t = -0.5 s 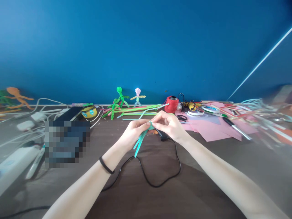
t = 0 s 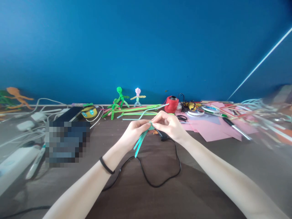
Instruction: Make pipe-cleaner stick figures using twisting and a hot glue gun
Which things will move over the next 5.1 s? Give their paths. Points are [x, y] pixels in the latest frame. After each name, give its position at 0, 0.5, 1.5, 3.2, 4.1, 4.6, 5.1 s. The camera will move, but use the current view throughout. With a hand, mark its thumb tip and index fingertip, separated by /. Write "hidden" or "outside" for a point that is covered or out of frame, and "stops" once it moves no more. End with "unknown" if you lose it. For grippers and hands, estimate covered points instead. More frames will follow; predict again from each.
left hand: [153, 124]/[157, 123] [150, 121]/[154, 124] [153, 122]/[157, 124] [153, 126]/[154, 129] [153, 129]/[152, 137] [154, 127]/[155, 133] [149, 127]/[154, 131]
right hand: [153, 125]/[155, 125] [154, 121]/[152, 121] [152, 123]/[150, 121] [154, 120]/[154, 116] [157, 130]/[151, 130] [155, 127]/[152, 126] [155, 125]/[150, 113]

